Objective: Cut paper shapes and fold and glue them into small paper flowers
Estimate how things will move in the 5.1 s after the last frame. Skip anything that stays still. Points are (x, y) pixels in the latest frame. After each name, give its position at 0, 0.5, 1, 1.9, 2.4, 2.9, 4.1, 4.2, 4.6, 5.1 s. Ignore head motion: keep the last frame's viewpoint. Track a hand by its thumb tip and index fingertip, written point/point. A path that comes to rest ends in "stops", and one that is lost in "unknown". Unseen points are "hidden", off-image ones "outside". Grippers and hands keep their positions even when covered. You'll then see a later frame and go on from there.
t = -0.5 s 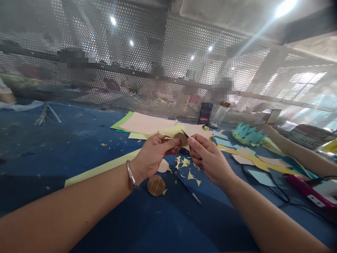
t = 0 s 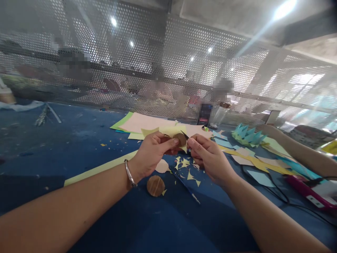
small brown cardboard disc: (180, 141) (178, 140) (175, 139) (174, 141) (174, 141) (174, 142) (176, 145) (176, 145) (175, 145) (174, 147)
yellow paper sheet with scalloped cut edge: (166, 132) (169, 132) (174, 133) (176, 135) (176, 134) (174, 133) (165, 135) (164, 135) (156, 130) (161, 136)
left hand: (183, 140)/(183, 138) (181, 139)/(178, 141) (178, 139)/(177, 138) (178, 139)/(178, 138) (178, 139)/(179, 136) (178, 141)/(179, 137) (180, 146)/(180, 142) (179, 147)/(181, 143) (178, 147)/(178, 146) (178, 148)/(178, 148)
right hand: (188, 139)/(192, 149) (188, 140)/(193, 151) (187, 141)/(194, 152) (186, 143)/(191, 154) (185, 143)/(191, 154) (186, 143)/(188, 154) (187, 142)/(193, 157) (187, 142)/(193, 157) stops

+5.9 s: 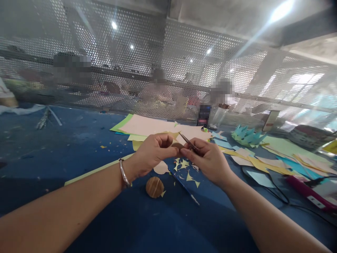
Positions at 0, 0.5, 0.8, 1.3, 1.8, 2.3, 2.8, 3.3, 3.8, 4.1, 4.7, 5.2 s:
small scissors with dark red handles: (192, 145) (198, 139) (194, 138) (184, 151) (185, 153) (186, 153) (186, 154) stops
small brown cardboard disc: (176, 149) (181, 141) (171, 139) (176, 150) (177, 152) (175, 152) (175, 153) (175, 153) (175, 154) (174, 154) (175, 155) (174, 158)
yellow paper sheet with scalloped cut edge: (155, 143) (158, 172) stops
yellow paper circle: hidden (175, 138) (164, 135) (171, 147) (172, 150) hidden hidden hidden hidden hidden hidden hidden
left hand: (183, 152)/(181, 150) (190, 140)/(188, 140) (177, 137)/(177, 139) (181, 148)/(181, 150) (184, 150)/(183, 153) (179, 152)/(181, 153) (181, 153)/(183, 155) (181, 154)/(183, 155) (180, 154)/(181, 156) (180, 154)/(182, 156) (180, 157)/(181, 160) (180, 160)/(180, 163)
right hand: (181, 151)/(184, 154) (199, 137)/(192, 148) (194, 136)/(192, 150) (182, 152)/(185, 160) (183, 153)/(187, 163) (185, 153)/(188, 163) (185, 154)/(189, 166) (185, 154)/(189, 166) (186, 155)/(193, 166) (187, 155)/(193, 167) (186, 155)/(198, 166) (186, 156)/(200, 167)

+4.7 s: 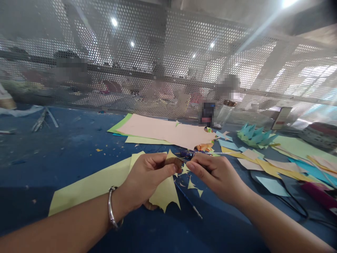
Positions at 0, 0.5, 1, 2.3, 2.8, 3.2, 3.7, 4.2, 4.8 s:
small scissors with dark red handles: (187, 162) (186, 164) (186, 165) (185, 166) (185, 167) (185, 168) (185, 170) stops
small brown cardboard disc: (174, 164) (174, 167) (173, 167) (173, 168) (173, 170) stops
left hand: (180, 167)/(181, 170) (180, 170)/(180, 174) (178, 173)/(179, 177) (172, 175)/(175, 181) (171, 176)/(173, 182) (171, 176)/(173, 183) (171, 176)/(170, 184) (172, 178)/(168, 184) (171, 178)/(171, 183)
right hand: (187, 164)/(201, 177) (187, 165)/(203, 178) (187, 167)/(201, 178) (186, 168)/(200, 180) (185, 169)/(198, 180) (184, 169)/(198, 180) (183, 169)/(196, 180) (184, 169)/(195, 180) (183, 172)/(194, 180)

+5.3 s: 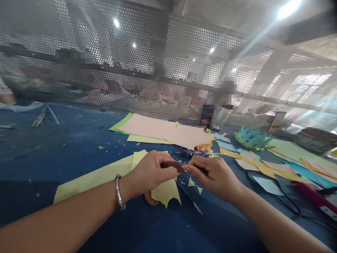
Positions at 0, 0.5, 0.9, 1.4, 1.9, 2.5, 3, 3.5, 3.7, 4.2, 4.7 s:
small scissors with dark red handles: (190, 167) (189, 166) (188, 168) (188, 166) (191, 172) (194, 176) stops
small brown cardboard disc: (173, 167) (172, 167) (171, 167) (173, 167) (172, 159) (182, 166) (188, 171) (191, 169) (186, 166) (179, 168) (179, 169)
yellow paper sheet with scalloped cut edge: (158, 179) (158, 179) (158, 179) (158, 179) (158, 179) (158, 179) (156, 174) (153, 166) (144, 147) (130, 149) (132, 145)
pink paper circle: hidden hidden hidden hidden hidden hidden hidden hidden (162, 168) (162, 168) (161, 159)
left hand: (173, 171)/(172, 178) (172, 171)/(169, 176) (172, 171)/(170, 178) (173, 172)/(174, 178) (173, 161)/(174, 157) (185, 169)/(184, 163) (156, 159)/(152, 151) (149, 149)/(147, 148) (134, 132)/(135, 130) (153, 148)/(154, 144) (164, 158)/(161, 158)
right hand: (186, 167)/(196, 177) (185, 168)/(195, 177) (184, 168)/(197, 178) (186, 165)/(199, 177) (187, 173)/(201, 181) (182, 173)/(185, 165) (190, 175)/(197, 174) (191, 171)/(199, 172) (186, 169)/(194, 169) (184, 166)/(191, 169) (190, 173)/(191, 176)

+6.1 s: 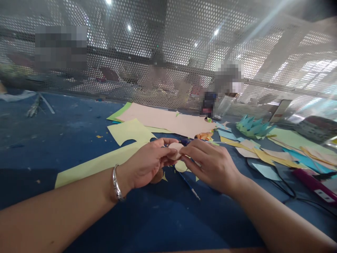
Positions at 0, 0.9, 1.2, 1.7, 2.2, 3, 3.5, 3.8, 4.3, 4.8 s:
small scissors with dark red handles: (194, 163) (194, 163) (194, 163) (194, 163) (205, 178) (194, 156) (189, 154) (191, 149) (189, 147) (188, 145)
pink paper circle: (175, 150) (173, 150) (174, 149) (170, 150) (166, 147) (174, 151) (174, 144) (175, 145) (176, 149) (176, 150)
right hand: (186, 157)/(180, 155) (183, 158)/(179, 159) (184, 156)/(182, 156) (193, 148)/(194, 150) (197, 168)/(205, 171) (191, 153)/(193, 158) (186, 148)/(185, 154) (191, 138)/(192, 152) (187, 145)/(186, 155) (187, 145)/(190, 158)

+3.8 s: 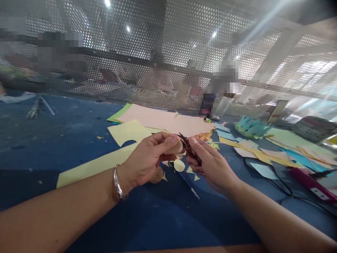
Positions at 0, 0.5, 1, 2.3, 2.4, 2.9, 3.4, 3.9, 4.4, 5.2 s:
small scissors with dark red handles: (190, 149) (188, 146) (187, 145) hidden hidden hidden hidden hidden hidden (202, 173)
pink paper circle: (174, 145) (175, 149) (176, 150) (175, 149) (176, 148) (179, 153) (179, 152) (179, 152) (183, 152) (173, 146)
left hand: (180, 137)/(178, 145) (182, 141)/(179, 148) (183, 142)/(180, 151) (181, 146)/(181, 149) (181, 143)/(184, 150) (186, 152)/(186, 154) (185, 150)/(185, 154) (182, 155)/(178, 163) (176, 155)/(170, 159) (177, 144)/(172, 147)
right hand: (190, 138)/(191, 152) (185, 145)/(185, 155) (186, 145)/(189, 158) (185, 154)/(184, 156) (186, 153)/(186, 156) (188, 153)/(189, 156) (187, 151)/(187, 151) (186, 153)/(189, 158) (190, 158)/(192, 160) (190, 151)/(191, 151)

